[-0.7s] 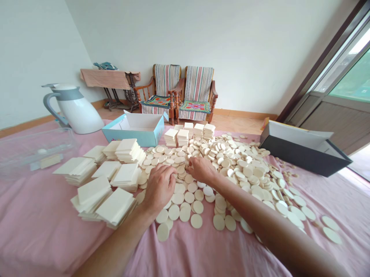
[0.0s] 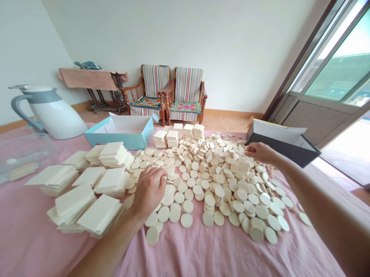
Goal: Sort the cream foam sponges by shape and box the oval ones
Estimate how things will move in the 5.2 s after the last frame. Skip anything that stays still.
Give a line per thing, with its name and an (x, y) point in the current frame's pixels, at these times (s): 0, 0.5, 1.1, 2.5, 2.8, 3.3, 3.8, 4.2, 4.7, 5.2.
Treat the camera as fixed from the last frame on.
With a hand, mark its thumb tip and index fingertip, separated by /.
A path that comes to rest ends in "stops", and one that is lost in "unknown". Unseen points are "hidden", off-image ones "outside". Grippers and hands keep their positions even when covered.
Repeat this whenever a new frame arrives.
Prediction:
left hand: (162, 177)/(168, 177) (162, 177)/(169, 178) (161, 176)/(167, 176) (170, 182)/(173, 178) (163, 179)/(171, 175) (164, 179)/(170, 175) (164, 178)/(170, 175) (164, 178)/(170, 175) (168, 178)/(174, 175) (215, 183)/(214, 165)
right hand: (244, 154)/(247, 156) (266, 154)/(267, 157) (178, 164)/(178, 145) (186, 161)/(184, 156) (187, 159)/(184, 160) (183, 159)/(181, 160) (189, 143)/(188, 142) (190, 145)/(188, 145) (259, 154)/(259, 156) (254, 159)/(251, 159)

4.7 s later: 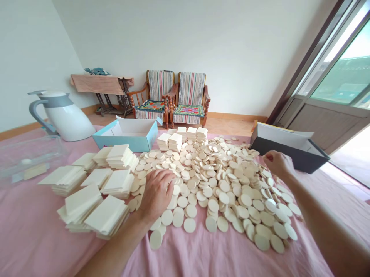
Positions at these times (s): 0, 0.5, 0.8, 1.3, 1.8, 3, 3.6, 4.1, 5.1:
bunch of round cream foam sponges: (202, 171) (209, 174) (197, 171) (166, 166) (159, 164) stops
left hand: (172, 181)/(178, 178) (218, 186)/(217, 168) (204, 181)/(203, 173) (182, 170)/(184, 163) (213, 211)/(220, 202) (187, 200)/(190, 203) (223, 182)/(218, 172) (188, 167)/(191, 165) (207, 177)/(206, 173)
right hand: (263, 158)/(263, 159) (258, 162)/(255, 163) (259, 167)/(256, 167) (257, 168)/(254, 167) (256, 167)/(253, 166) (202, 177)/(201, 178) (244, 164)/(245, 166) (246, 162)/(246, 165) (226, 176)/(227, 177)

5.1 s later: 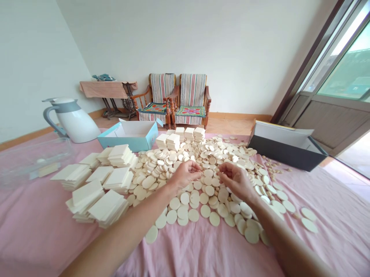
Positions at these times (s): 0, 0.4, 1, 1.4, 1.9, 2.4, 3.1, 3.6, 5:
small tan foam piece: (201, 169) (207, 177) (221, 171) (272, 162) hidden hidden hidden hidden hidden
left hand: (201, 174)/(200, 171) (214, 176)/(207, 176) (211, 179)/(208, 177) (195, 191)/(197, 190) (194, 204)/(196, 202) (186, 190)/(190, 190) stops
right hand: (218, 173)/(218, 175) (212, 182)/(205, 175) (225, 172)/(224, 171) (272, 161)/(273, 162) (226, 185)/(226, 168) (207, 159)/(206, 160) (202, 159)/(200, 162) (205, 156)/(202, 159) (188, 148)/(188, 147)

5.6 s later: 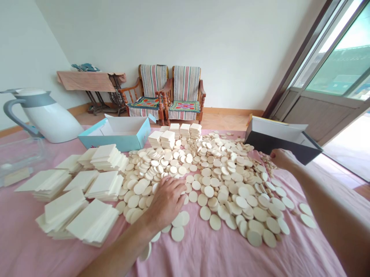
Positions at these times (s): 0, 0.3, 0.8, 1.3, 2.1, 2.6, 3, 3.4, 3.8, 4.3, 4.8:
left hand: (185, 194)/(189, 193) (184, 193)/(189, 193) (176, 189)/(183, 189) (174, 186)/(178, 186) (181, 186)/(185, 186) (212, 206)/(211, 197) (175, 180)/(179, 180) (177, 182)/(180, 177) (185, 187)/(189, 181) (185, 189)/(186, 190) (183, 188)/(187, 184)
right hand: (273, 159)/(271, 160) (268, 155)/(266, 152) (209, 197)/(203, 182) unknown

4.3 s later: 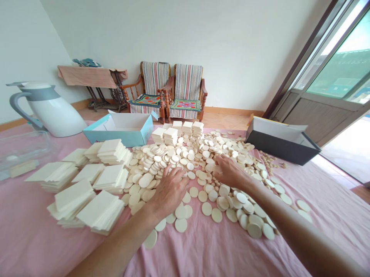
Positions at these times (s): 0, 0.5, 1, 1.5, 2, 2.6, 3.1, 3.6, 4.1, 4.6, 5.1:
left hand: (188, 184)/(189, 185) (186, 182)/(190, 179) (186, 181)/(188, 178) (187, 180)/(190, 179) (224, 233)/(223, 227) (190, 180)/(191, 182) (178, 171)/(179, 169) (177, 171)/(179, 172) stops
right hand: (216, 171)/(214, 166) (210, 173)/(209, 177) (220, 184)/(215, 180) (216, 186)/(210, 182) (208, 180)/(206, 181) (212, 180)/(206, 178) (213, 184)/(205, 183) (218, 172)/(214, 174) (271, 155)/(269, 155) (221, 178)/(219, 181) (215, 174)/(215, 175)

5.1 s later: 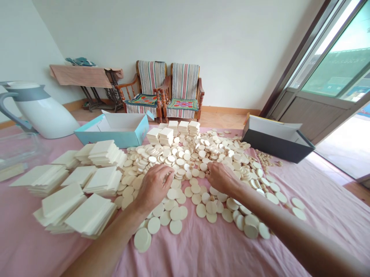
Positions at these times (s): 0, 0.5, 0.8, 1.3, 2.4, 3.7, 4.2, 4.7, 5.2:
left hand: (172, 173)/(175, 174) (172, 173)/(175, 174) (173, 173)/(175, 175) (174, 174)/(176, 175) (173, 175)/(176, 176) (174, 175)/(177, 176) (178, 179)/(183, 177) (190, 184)/(196, 181) (188, 182)/(192, 180)
right hand: (211, 174)/(211, 175) (210, 178)/(207, 179) (211, 178)/(207, 179) (261, 154)/(258, 156) (200, 165)/(197, 166) (267, 156)/(266, 156) (214, 161)/(208, 163) (201, 169)/(197, 168) (215, 165)/(211, 163)

